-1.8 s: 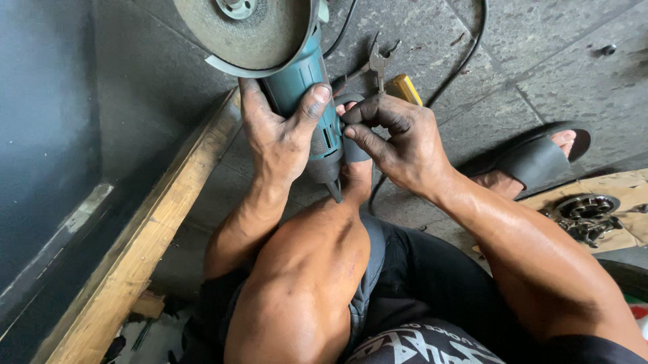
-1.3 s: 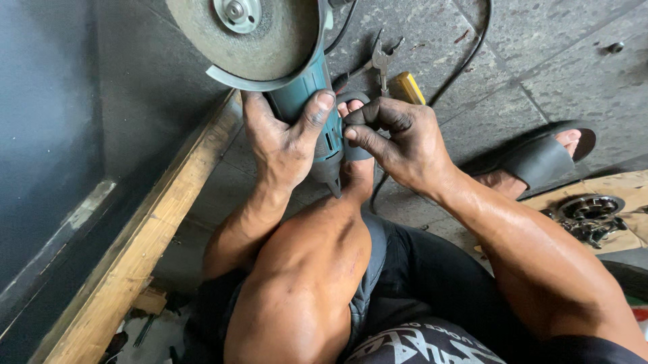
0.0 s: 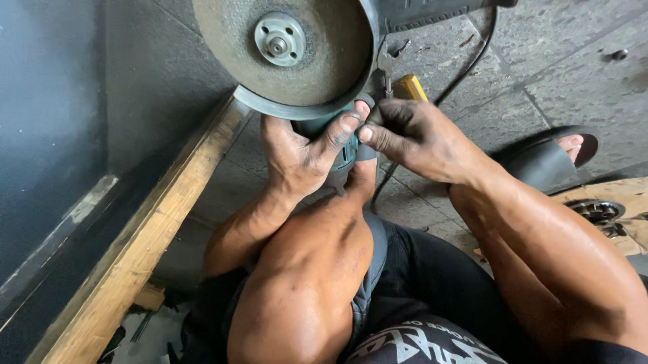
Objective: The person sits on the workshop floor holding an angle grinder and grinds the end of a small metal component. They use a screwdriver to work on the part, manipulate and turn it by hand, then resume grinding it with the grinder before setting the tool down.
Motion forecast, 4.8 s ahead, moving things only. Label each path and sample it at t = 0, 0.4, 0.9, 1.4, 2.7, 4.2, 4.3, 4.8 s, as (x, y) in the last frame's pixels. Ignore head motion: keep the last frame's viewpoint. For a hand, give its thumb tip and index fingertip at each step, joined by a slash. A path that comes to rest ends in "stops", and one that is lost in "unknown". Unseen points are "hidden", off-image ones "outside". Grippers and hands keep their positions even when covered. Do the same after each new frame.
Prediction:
teal angle grinder: (309, 93) (306, 96) (290, 75) (292, 70) (284, 61) outside outside outside
yellow-handled screwdriver: (413, 89) (413, 89) (413, 89) (434, 92) (448, 150) (491, 170) (476, 167) (443, 173)
left hand: (353, 116)/(347, 97) (352, 115)/(336, 93) (319, 98)/(290, 64) (316, 98)/(287, 56) (306, 97)/(279, 54) outside outside (378, 84)/(369, 89)
right hand: (360, 136)/(374, 148) (365, 150)/(370, 146) (422, 136)/(447, 114) (422, 104)/(447, 77) (456, 153)/(474, 98) (445, 141)/(451, 89) (438, 143)/(445, 94) (425, 159)/(454, 134)

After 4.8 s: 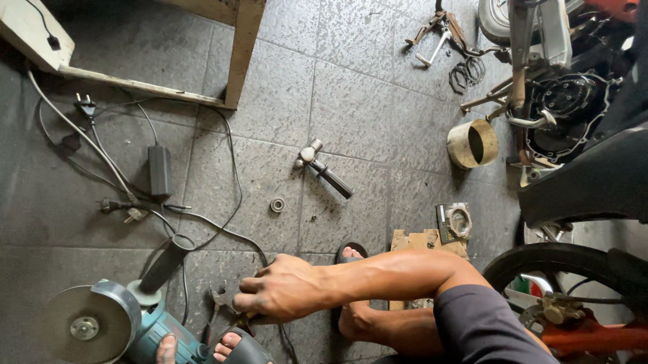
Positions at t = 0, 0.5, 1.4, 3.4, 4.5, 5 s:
teal angle grinder: (142, 324) (152, 332) (141, 333) (232, 217) stops
yellow-handled screwdriver: (243, 317) (247, 326) (249, 325) (287, 292) stops
left hand: (233, 327)/(230, 335) (203, 338)/(187, 337) (203, 339)/(194, 331) (229, 228)/(204, 222) (243, 258)/(198, 247) (248, 232)/(195, 220)
right hand: (256, 327)/(255, 303) (264, 334)/(264, 316) (258, 324)/(250, 318) (328, 228)/(325, 220) (307, 228)/(309, 219) unknown

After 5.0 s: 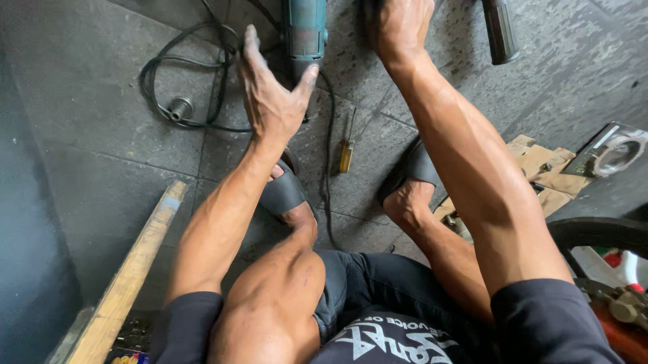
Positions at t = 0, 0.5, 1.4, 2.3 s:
left hand: (322, 56)/(244, 3) (274, 67)/(213, 40) (261, 78)/(213, 57) (257, 66)/(204, 38)

